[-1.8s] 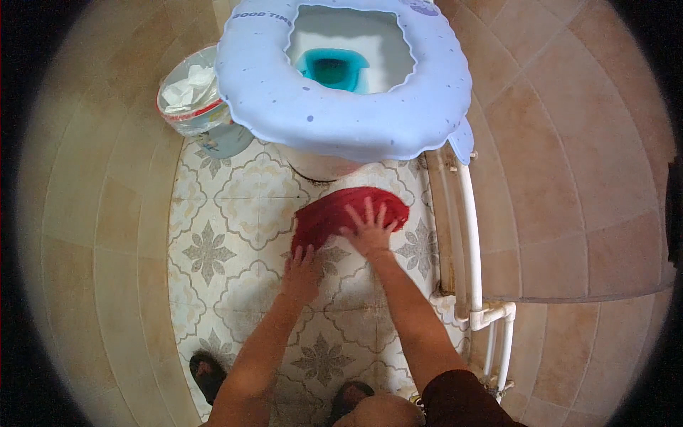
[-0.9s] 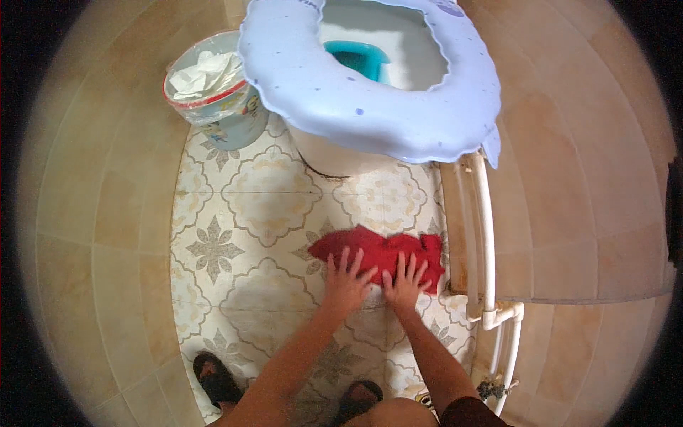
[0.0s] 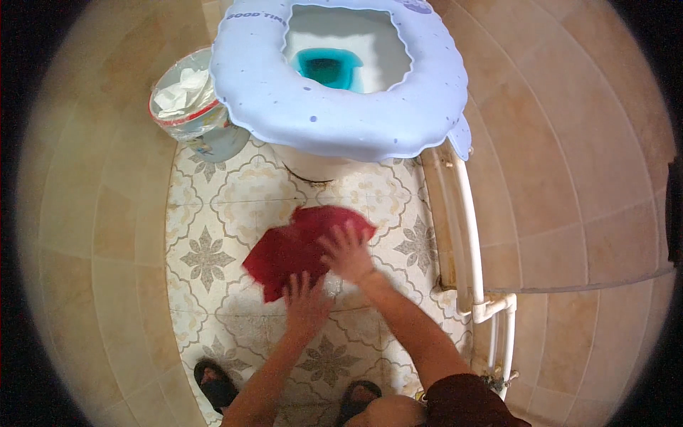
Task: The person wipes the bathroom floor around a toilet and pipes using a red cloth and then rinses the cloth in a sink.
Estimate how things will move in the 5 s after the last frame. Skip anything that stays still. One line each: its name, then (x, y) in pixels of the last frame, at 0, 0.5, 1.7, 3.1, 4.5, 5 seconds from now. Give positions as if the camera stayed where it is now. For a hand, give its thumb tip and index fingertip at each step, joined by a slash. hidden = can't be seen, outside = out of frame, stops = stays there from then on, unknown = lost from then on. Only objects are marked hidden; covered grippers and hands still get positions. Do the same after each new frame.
red cloth: (302, 246) (379, 231) (265, 267) (208, 313) (329, 299) (312, 303)
left hand: (322, 301)/(313, 276) (358, 282)/(359, 260) (290, 294)/(287, 266) (256, 325)/(232, 311) (303, 355)/(304, 345) (303, 380)/(295, 375)
right hand: (322, 261)/(320, 238) (397, 260)/(412, 240) (309, 302)/(299, 282) (257, 303)/(244, 283) (345, 312)/(343, 288) (321, 342)/(304, 315)

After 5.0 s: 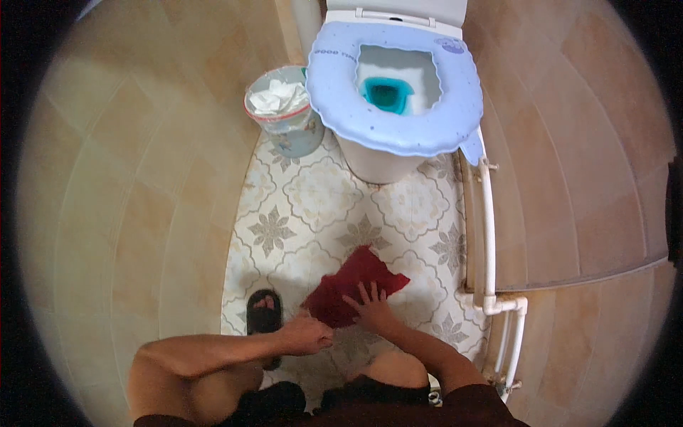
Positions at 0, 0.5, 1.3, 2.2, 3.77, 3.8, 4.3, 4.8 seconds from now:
red cloth: (352, 285) (355, 237) (344, 245) (290, 163) (272, 167) (269, 166) (291, 209) (336, 189)
left hand: (329, 342)/(323, 338) (312, 250)/(314, 246) (317, 136)/(313, 122) (288, 163)/(289, 151) (287, 185)/(286, 167) (282, 185)/(278, 167) (307, 261)/(307, 239) (354, 212)/(362, 193)
right hand: (352, 321)/(343, 294) (333, 265)/(342, 233) (329, 274)/(330, 242) (303, 245)/(303, 219) (306, 245)/(303, 221) (306, 246)/(304, 222) (302, 251)/(304, 233) (351, 227)/(362, 203)

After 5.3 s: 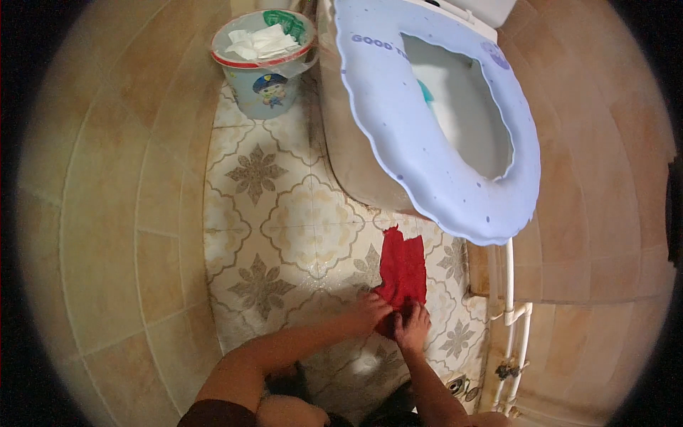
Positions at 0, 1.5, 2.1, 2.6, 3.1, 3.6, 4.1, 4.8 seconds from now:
red cloth: (401, 275) (436, 254) (400, 319) (332, 316) (372, 306) (319, 249) (385, 336) (449, 336)
left hand: (380, 320)/(392, 309) (354, 283)/(364, 268) (346, 304)/(358, 291) (319, 320)/(334, 310) (350, 319)/(365, 308) (298, 275)/(302, 255) (349, 361)/(365, 348) (354, 339)/(363, 330)
right hand: (393, 316)/(410, 298) (431, 234)/(449, 222) (375, 323)/(383, 321) (349, 339)/(347, 330) (369, 322)/(382, 305) (323, 292)/(323, 269) (380, 357)/(394, 343) (439, 348)/(454, 341)

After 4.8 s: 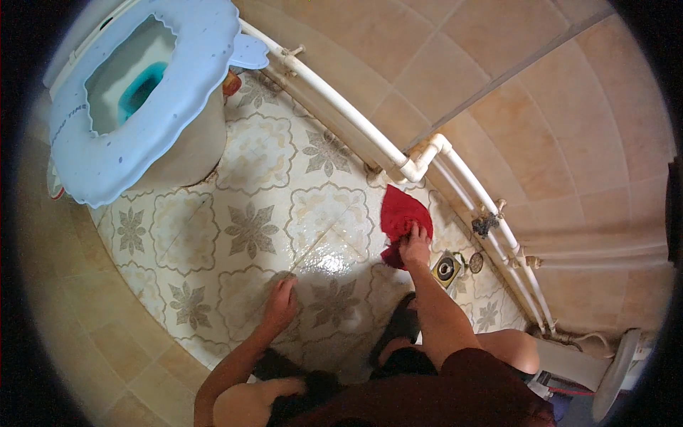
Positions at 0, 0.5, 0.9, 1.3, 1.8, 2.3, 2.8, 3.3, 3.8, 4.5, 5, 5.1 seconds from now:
red cloth: (403, 222) (306, 308) (410, 258) (321, 262) (327, 298) (326, 283) (280, 279) (314, 290) outside hidden hidden hidden
left hand: (295, 292)/(298, 278) (278, 297)/(281, 284) (287, 305)/(292, 294) (262, 302)/(256, 289) (272, 314)/(273, 311) (263, 306)/(269, 303) (235, 298)/(239, 294) (267, 282)/(273, 275) (236, 389)/(286, 358) unknown
right hand: (401, 240)/(413, 223) (311, 331)/(307, 313) (411, 272)/(421, 257) (303, 282)/(306, 265) (348, 308)/(337, 297) (309, 310)/(317, 294) (297, 276)/(278, 267) (337, 273)/(303, 268) (410, 414)/(349, 408) unknown

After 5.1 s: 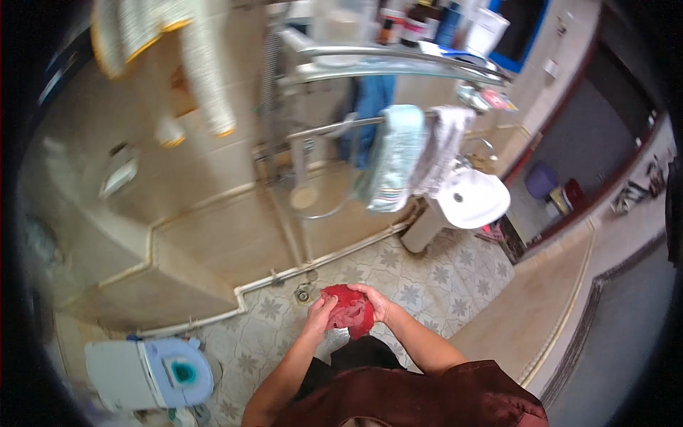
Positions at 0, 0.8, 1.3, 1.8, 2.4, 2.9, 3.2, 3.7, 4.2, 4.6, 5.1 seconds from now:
red cloth: (348, 310) (461, 233) (466, 208) (467, 203) (464, 206) (462, 207) (468, 209) (474, 202) (472, 208) (467, 200) (478, 199)
left hand: (336, 296)/(341, 295) (453, 209)/(459, 215) (464, 198)/(465, 199) (472, 198)/(469, 197) (474, 192)/(471, 195) (480, 199)/(476, 197) (467, 209)/(462, 199) (491, 197)/(488, 198) (471, 204)/(469, 204) (464, 211)/(459, 198) (492, 199)/(489, 196)
right hand: (352, 284)/(340, 294) (476, 216)/(462, 219) (478, 193)/(475, 196) (460, 174)/(457, 170) (471, 181)/(468, 179) (467, 197)/(463, 202) (473, 198)/(468, 199) (473, 195)/(466, 199) (469, 196)/(464, 202) (481, 190)/(478, 193) (474, 192)/(466, 198)

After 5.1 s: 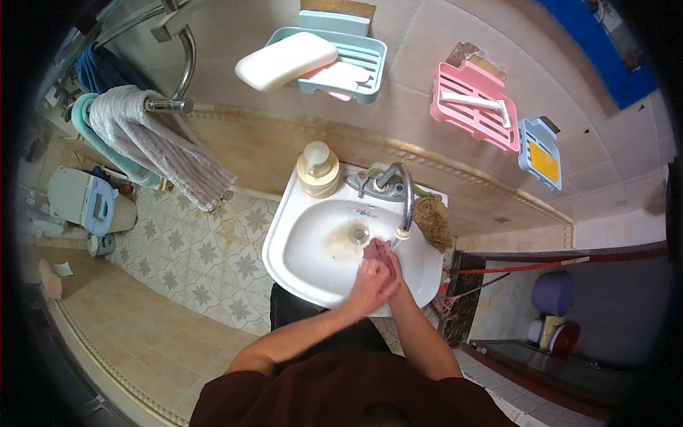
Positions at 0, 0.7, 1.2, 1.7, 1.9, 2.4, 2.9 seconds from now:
red cloth: (379, 259) (366, 258) (375, 259) (358, 251) (360, 252) (374, 258) (367, 250)
left hand: (390, 280)/(384, 272) (349, 261)/(347, 251) (401, 289)/(398, 281) (334, 243)/(332, 240) (339, 253)/(341, 238) (400, 283)/(394, 275) (344, 239)/(342, 243)
right hand: (388, 245)/(369, 243) (384, 248)/(384, 255) (396, 248)/(382, 252) (384, 240)/(377, 238) (392, 246)/(386, 243) (394, 246)/(378, 247) (389, 248)/(394, 241)

